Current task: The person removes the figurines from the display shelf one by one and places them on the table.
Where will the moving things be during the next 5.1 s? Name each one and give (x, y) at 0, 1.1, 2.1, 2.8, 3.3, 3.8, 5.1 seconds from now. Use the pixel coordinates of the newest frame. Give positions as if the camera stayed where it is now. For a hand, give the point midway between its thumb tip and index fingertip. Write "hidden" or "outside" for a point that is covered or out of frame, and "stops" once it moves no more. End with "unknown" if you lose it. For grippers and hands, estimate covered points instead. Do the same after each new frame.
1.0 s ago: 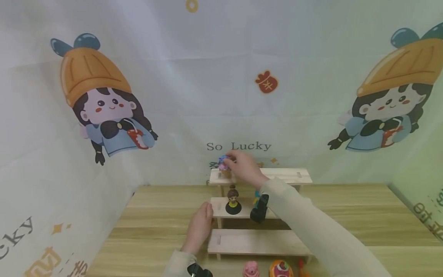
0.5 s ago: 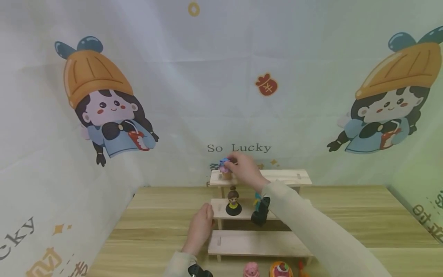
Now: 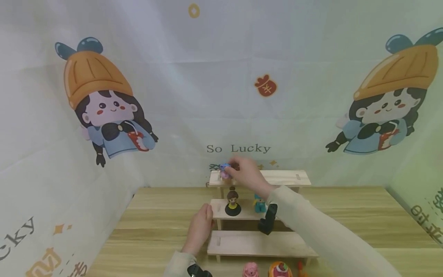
blue and pink cartoon figurine: (226, 172) (223, 200) (225, 242) (224, 263) (224, 268) stops
right hand: (220, 166) (219, 191) (220, 229) (220, 250) (220, 256) (221, 258) (220, 254)

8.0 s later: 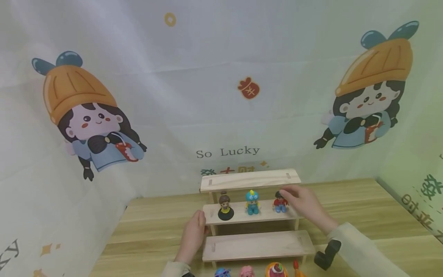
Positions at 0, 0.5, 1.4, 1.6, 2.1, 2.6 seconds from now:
red-shirted boy figurine: (280, 202) (281, 202) (283, 205) (286, 209) (289, 219) (289, 235)
right hand: (271, 186) (270, 187) (274, 191) (276, 195) (279, 203) (278, 218)

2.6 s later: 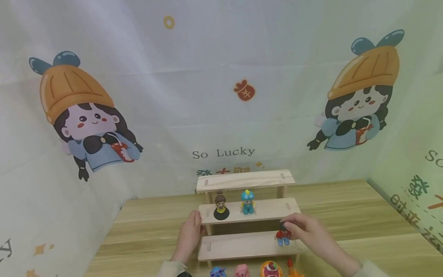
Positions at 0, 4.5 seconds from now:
right hand: (273, 217) (288, 258)

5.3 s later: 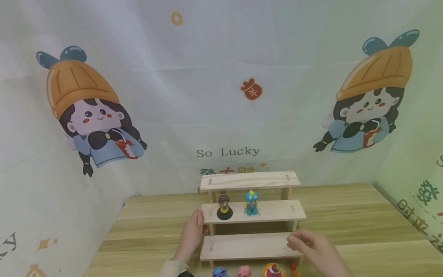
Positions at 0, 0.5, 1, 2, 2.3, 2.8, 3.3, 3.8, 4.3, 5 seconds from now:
teal and yellow figurine: (252, 203) (252, 203) (252, 203) (251, 203) (252, 203) (252, 204) (254, 205) (257, 205) (259, 208) (261, 216)
right hand: (278, 230) (265, 208) (257, 190) (243, 185) (243, 187) (243, 188) (244, 188) (248, 189) (249, 191) (251, 197)

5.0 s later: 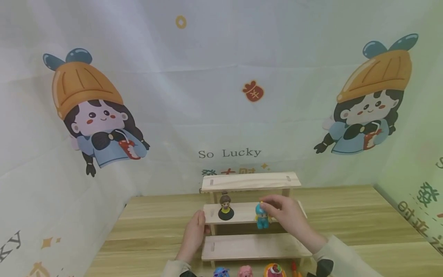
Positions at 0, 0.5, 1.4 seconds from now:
teal and yellow figurine: (262, 216) (264, 231) (268, 266)
right hand: (252, 198) (253, 212) (257, 243)

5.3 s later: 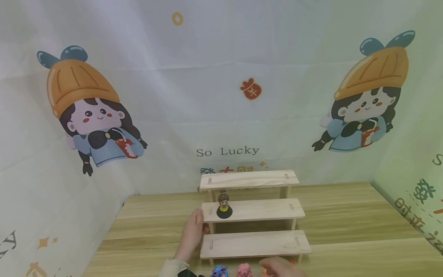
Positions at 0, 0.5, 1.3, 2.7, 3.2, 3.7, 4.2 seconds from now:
right hand: (252, 258) (251, 244) (243, 217) (226, 188) (220, 185) (217, 190) (217, 191)

